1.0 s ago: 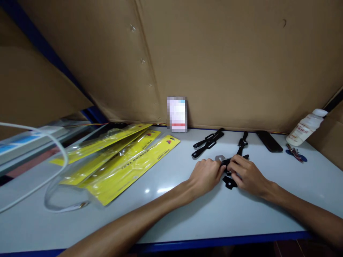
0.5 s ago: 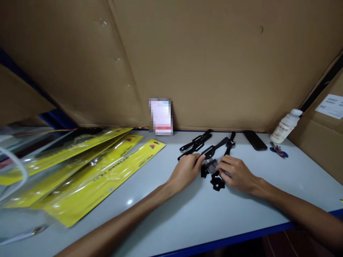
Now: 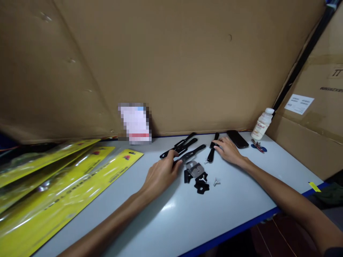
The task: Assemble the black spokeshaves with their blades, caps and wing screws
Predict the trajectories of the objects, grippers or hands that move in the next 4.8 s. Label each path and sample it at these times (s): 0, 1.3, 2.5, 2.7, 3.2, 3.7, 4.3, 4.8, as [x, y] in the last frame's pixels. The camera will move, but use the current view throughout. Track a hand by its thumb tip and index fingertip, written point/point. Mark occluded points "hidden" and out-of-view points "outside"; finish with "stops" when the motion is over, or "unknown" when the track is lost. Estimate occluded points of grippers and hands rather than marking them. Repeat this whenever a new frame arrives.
black spokeshave body: [214, 146] [220, 150] [201, 165] [202, 167] [199, 170] [199, 169] [201, 171] [201, 172]
silver wing screw: hidden [218, 149] [201, 165] [200, 168] [197, 170] [199, 165] [200, 166] [197, 168]
black spokeshave cap: hidden [220, 150] [202, 164] [203, 167] [199, 168] [199, 168] [199, 169] [199, 172]
left hand: [179, 160]/[178, 157] [180, 157]/[183, 151] [193, 168]/[189, 175] [195, 171]/[189, 183] [197, 170]/[190, 185] [196, 169]/[188, 181] [197, 169]/[188, 183] [199, 171]/[188, 183]
right hand: [216, 146]/[213, 142] [225, 158]/[229, 159] [208, 167]/[215, 168] [209, 170]/[214, 169] [200, 171]/[205, 171] [209, 165]/[201, 169] [210, 166]/[201, 171] [209, 166]/[198, 168]

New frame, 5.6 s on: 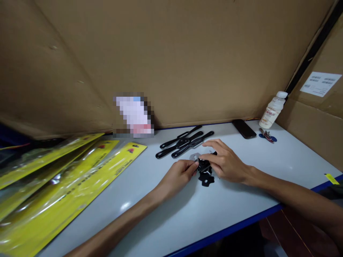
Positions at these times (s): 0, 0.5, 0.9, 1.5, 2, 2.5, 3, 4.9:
black spokeshave body: [204, 165] [204, 165] [204, 164] [203, 159] [202, 158] [206, 165] [195, 151] [185, 141]
silver wing screw: hidden hidden hidden [213, 150] [212, 163] [212, 163] [212, 163] hidden
black spokeshave cap: [203, 163] [202, 161] [202, 160] [202, 157] [201, 155] [207, 162] [219, 139] [215, 165]
slotted steel blade: hidden hidden hidden hidden hidden hidden [195, 149] [216, 159]
left hand: [202, 163]/[192, 175] [202, 165]/[192, 175] [203, 165]/[191, 175] [199, 159]/[191, 172] [197, 158]/[190, 171] [204, 169]/[195, 179] [195, 152]/[187, 167] [185, 146]/[177, 158]
right hand: [211, 159]/[200, 160] [204, 162]/[203, 164] [204, 162]/[205, 165] [216, 150]/[214, 153] [214, 150]/[215, 153] [206, 161]/[213, 164] [221, 138]/[225, 143] [217, 143]/[220, 150]

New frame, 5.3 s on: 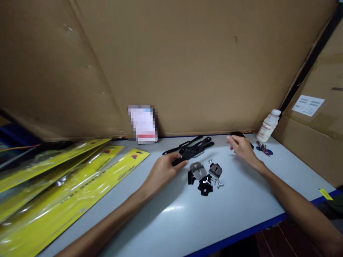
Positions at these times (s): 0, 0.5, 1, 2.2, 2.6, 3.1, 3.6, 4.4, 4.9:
black spokeshave body: [192, 152] [186, 155] [195, 153] [196, 151] [202, 146] [205, 145] [206, 143] [184, 148] [191, 158]
black spokeshave body: [198, 152] [198, 152] [198, 152] [200, 155] [205, 150] [207, 149] [204, 149] [197, 149] [197, 149]
black spokeshave body: hidden hidden hidden [190, 148] [196, 144] hidden hidden [191, 145] [191, 145]
black spokeshave body: [184, 146] [184, 146] [184, 146] [187, 144] [193, 141] [197, 140] [192, 140] stops
left hand: [189, 161]/[180, 167] [175, 159]/[175, 158] [183, 157]/[181, 148] [186, 160]/[179, 147] [192, 153]/[188, 142] [203, 152]/[198, 151] [203, 151]/[195, 154] [181, 152]/[185, 158] [194, 161]/[194, 167]
right hand: [227, 138]/[228, 147] [249, 131]/[247, 137] [242, 135]/[241, 140] [223, 150]/[223, 154] [223, 148]/[220, 148] [223, 146]/[219, 146] [227, 138]/[224, 136] [216, 159]/[212, 160] [214, 159]/[209, 159]

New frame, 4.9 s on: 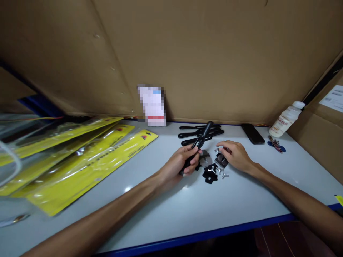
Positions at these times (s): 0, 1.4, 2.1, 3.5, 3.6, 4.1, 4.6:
black spokeshave body: [198, 145] [197, 144] [198, 143] [197, 140] [194, 139] [197, 140] [204, 146]
slotted steel blade: [222, 159] [232, 144] [227, 149] hidden hidden hidden hidden
slotted steel blade: [206, 161] [206, 161] [206, 161] [206, 161] [205, 158] [213, 153] [218, 149]
left hand: [200, 147]/[201, 154] [199, 146]/[198, 153] [197, 142]/[199, 154] [195, 140]/[199, 150] [193, 139]/[197, 149] [194, 140]/[198, 152] [201, 145]/[202, 159]
right hand: [221, 149]/[216, 148] [231, 144]/[232, 142] [220, 151]/[219, 148] [214, 154]/[212, 149] [207, 162]/[204, 152] [215, 153]/[222, 156] [217, 146]/[224, 151]

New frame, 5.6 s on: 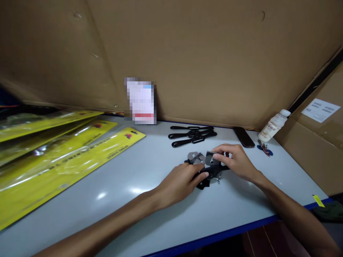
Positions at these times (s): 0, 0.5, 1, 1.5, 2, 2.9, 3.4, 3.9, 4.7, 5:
black spokeshave body: [212, 171] [211, 173] [211, 172] [213, 153] [213, 151] [204, 156] [201, 154] [198, 155] stops
slotted steel blade: [211, 158] [208, 169] [210, 169] [212, 150] [211, 150] [202, 154] [199, 153] [196, 153] [195, 153] [197, 155]
left hand: [208, 173]/[202, 183] [209, 177]/[200, 188] [207, 174]/[203, 176] [216, 165]/[209, 166] [215, 162]/[210, 172] [203, 155]/[201, 170] [203, 154]/[195, 168] [198, 154]/[196, 168] [199, 154]/[196, 167] [201, 156]/[198, 170]
right hand: [213, 154]/[210, 158] [210, 166]/[210, 172] [209, 180]/[213, 178] [211, 152]/[213, 155] [208, 155]/[212, 157] [208, 157]/[210, 170] [223, 140]/[217, 149] [221, 147]/[221, 148] [219, 149]/[221, 150] [221, 148]/[223, 150]

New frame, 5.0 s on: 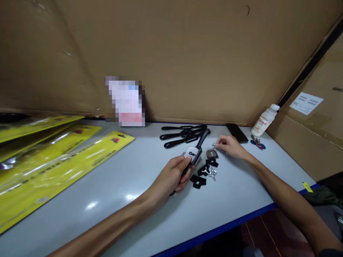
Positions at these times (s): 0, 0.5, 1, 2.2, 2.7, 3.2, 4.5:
black spokeshave body: [193, 155] [204, 163] [204, 167] [204, 170] [202, 169] [203, 169] [207, 169]
silver wing screw: [214, 146] [209, 151] [202, 161] [200, 165] [200, 163] [200, 165] [203, 166]
slotted steel blade: [191, 153] [201, 161] [200, 165] hidden hidden hidden [203, 168]
left hand: [195, 155]/[193, 168] [201, 162]/[198, 175] [200, 165]/[199, 177] [202, 169]/[202, 175] [203, 167]/[200, 174] [203, 169]/[205, 173] [203, 169]/[199, 177]
right hand: [216, 146]/[218, 147] [211, 150]/[215, 153] [205, 159]/[207, 164] [201, 163]/[204, 169] [201, 161]/[201, 163] [199, 166]/[206, 166] [203, 159]/[204, 164]

